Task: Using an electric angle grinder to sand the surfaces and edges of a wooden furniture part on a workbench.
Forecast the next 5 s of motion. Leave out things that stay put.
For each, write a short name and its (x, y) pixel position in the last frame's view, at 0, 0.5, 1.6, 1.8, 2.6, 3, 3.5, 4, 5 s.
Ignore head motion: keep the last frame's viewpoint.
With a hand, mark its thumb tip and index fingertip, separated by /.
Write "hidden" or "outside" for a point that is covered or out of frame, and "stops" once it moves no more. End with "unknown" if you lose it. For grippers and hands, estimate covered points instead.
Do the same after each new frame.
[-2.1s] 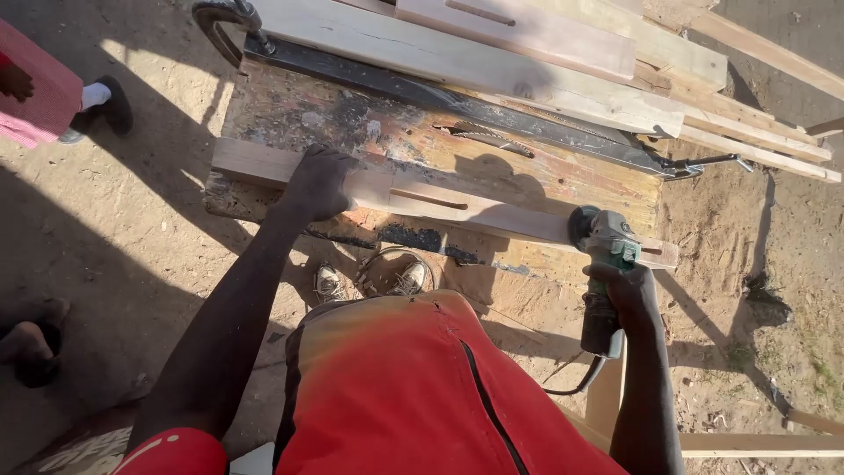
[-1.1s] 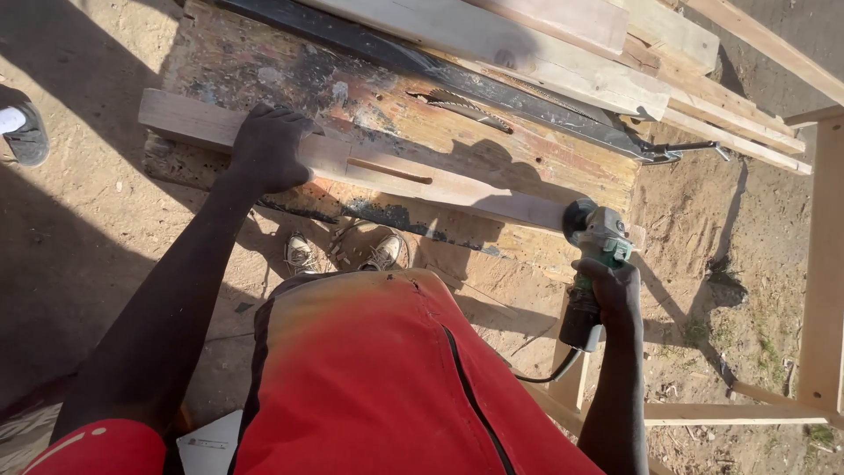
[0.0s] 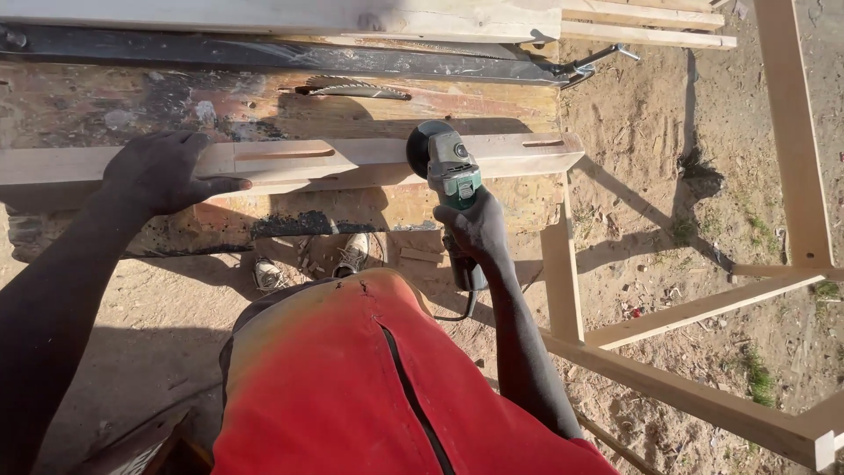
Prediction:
green electric angle grinder: (456, 193) (604, 201) (471, 218) (535, 216) (561, 231) (559, 219) (545, 215) (527, 206) (523, 220)
slotted wooden furniture leg: (287, 165) (294, 177) (203, 192) (201, 191) (201, 186) (202, 186) (198, 184) (198, 183) (197, 201)
left hand: (244, 187)/(214, 136) (241, 210)/(209, 159) (247, 224)/(227, 172) (243, 217)/(224, 170) (240, 218)/(223, 171) (252, 216)/(222, 169) (247, 212)/(219, 170) (248, 212)/(223, 165) (227, 216)/(229, 181)
right hand: (441, 216)/(451, 206) (584, 208)/(589, 210) (452, 237)/(465, 237) (513, 225)/(519, 229) (544, 237)/(546, 237) (536, 228)/(542, 233) (525, 229)/(533, 229) (507, 221)/(515, 220) (495, 232)/(510, 235)

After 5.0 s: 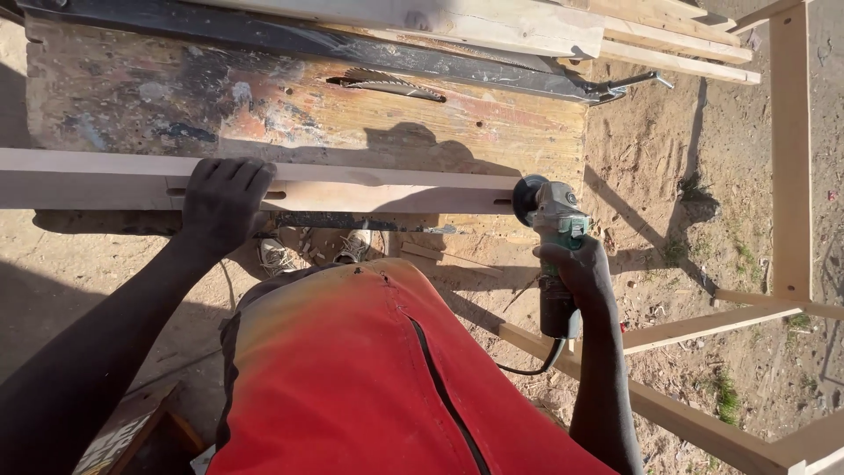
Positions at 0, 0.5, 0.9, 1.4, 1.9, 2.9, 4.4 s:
green electric angle grinder: (559, 241) (510, 239) (549, 234) (510, 229) (593, 251) (517, 227) (514, 251)
slotted wooden furniture leg: (235, 186) (233, 188) (232, 190) (237, 185) (243, 172) (308, 153) (344, 178)
left hand: (261, 203)/(269, 170) (264, 191)/(268, 169) (269, 191)/(268, 175) (268, 197)/(272, 167) (290, 204)/(271, 155) (334, 177)/(336, 144) (245, 153)/(244, 143)
right hand: (532, 250)/(543, 254) (483, 254)/(501, 253) (518, 243)/(530, 247) (491, 244)/(498, 243) (577, 256)/(575, 252) (490, 242)/(505, 242) (487, 262)/(503, 267)

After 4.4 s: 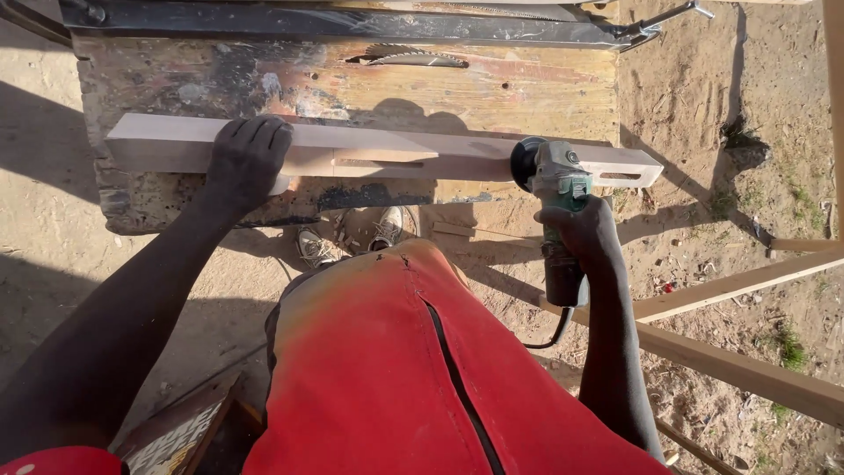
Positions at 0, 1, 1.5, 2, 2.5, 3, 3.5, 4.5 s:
green electric angle grinder: (563, 205) (477, 194) (544, 205) (558, 198) (584, 205) (459, 174) (553, 179) (475, 162)
left hand: (287, 140)/(286, 130) (284, 140)/(283, 134) (285, 136)/(285, 131) (289, 140)/(286, 134) (279, 149)/(285, 131) (278, 152)/(283, 120) (284, 158)/(283, 114) (287, 160)/(287, 115)
right hand: (536, 218)/(552, 222) (449, 210)/(471, 210) (513, 224)/(531, 223) (528, 212)/(544, 210) (548, 213)/(561, 218) (434, 198)/(454, 188) (524, 192)/(536, 187) (454, 188)/(470, 178)

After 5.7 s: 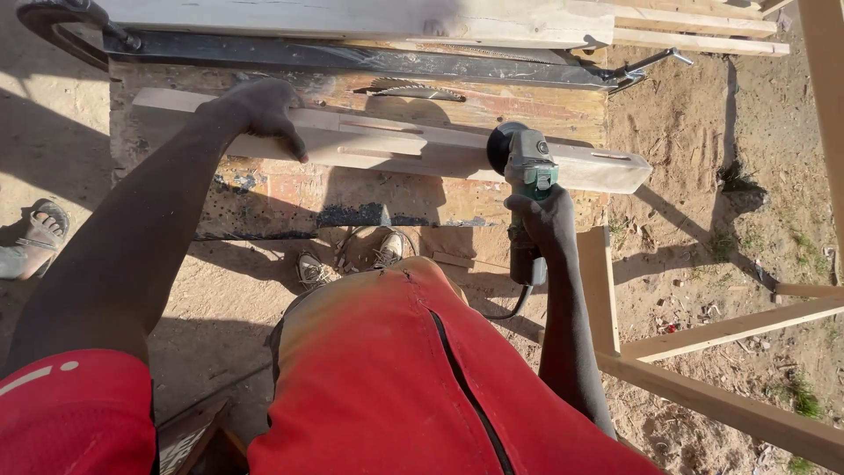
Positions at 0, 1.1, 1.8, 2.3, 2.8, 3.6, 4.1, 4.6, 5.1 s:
green electric angle grinder: (530, 190) (639, 203) (546, 179) (521, 195) (343, 188) (286, 181) (339, 178) (307, 172) (466, 186)
slotted wooden furniture leg: (388, 145) (382, 144) (390, 146) (398, 160) (368, 163) (337, 159) (353, 168) (366, 161) (373, 162)
left hand: (306, 160)/(290, 138) (299, 158)/(299, 122) (320, 164)/(305, 116) (303, 159)/(248, 90) (147, 169)/(113, 134) (101, 178)/(92, 138) (99, 189)/(86, 142) (120, 171)/(128, 144) (163, 184)/(100, 122)
right hand: (510, 204)/(517, 205) (611, 205)/(620, 211) (533, 201)/(540, 199) (502, 213)/(510, 208) (318, 214)/(342, 204) (254, 206)/(289, 199) (319, 197)/(336, 187) (276, 198)/(315, 189) (442, 199)/(459, 194)

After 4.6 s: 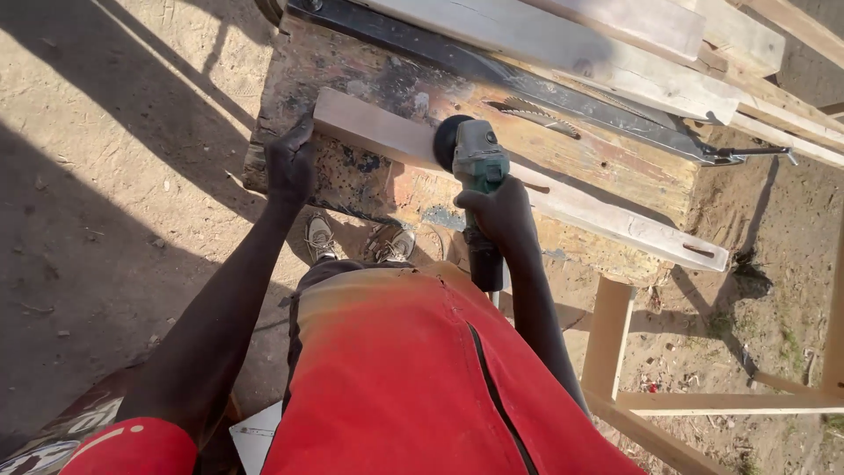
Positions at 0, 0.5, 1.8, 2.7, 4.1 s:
green electric angle grinder: (481, 185) (615, 236) (549, 237) (509, 221) (608, 266)
slotted wooden furniture leg: (514, 183) (523, 187) (516, 200) (530, 202) (537, 207)
left hand: (310, 136)/(317, 111) (351, 161)/(305, 86) (343, 166)/(359, 134) (349, 159)/(364, 129) (354, 169)/(361, 129)
right hand: (452, 203)/(475, 200) (590, 241)/(600, 240) (520, 247)/(534, 248) (481, 231)/(497, 232) (583, 270)/(591, 280)

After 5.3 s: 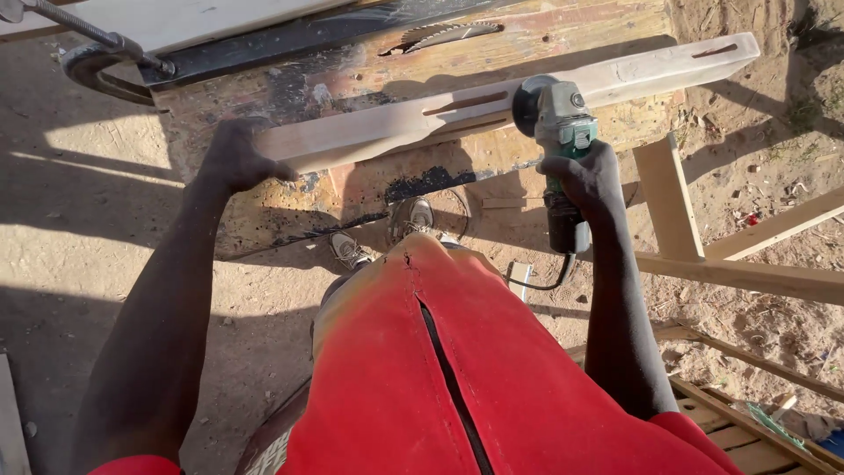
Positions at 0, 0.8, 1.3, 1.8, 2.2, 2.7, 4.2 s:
green electric angle grinder: (567, 149) (451, 157) (439, 153) (384, 154) (476, 155) (337, 174) (315, 168)
slotted wooden furniture leg: (477, 108) (466, 104) (462, 104) (473, 106) (501, 106) (486, 113) (486, 113)
left hand: (289, 179)/(281, 144) (269, 172)/(248, 152) (265, 172)/(235, 153) (272, 180)/(250, 156) (295, 176)/(287, 124) (220, 264)/(164, 242) (190, 252)/(162, 234)
right hand: (530, 167)/(548, 167) (436, 185)/(443, 179) (422, 180)/(432, 174) (373, 185)/(384, 177) (446, 181)/(468, 175) (317, 212)/(347, 190) (293, 203)/(322, 192)

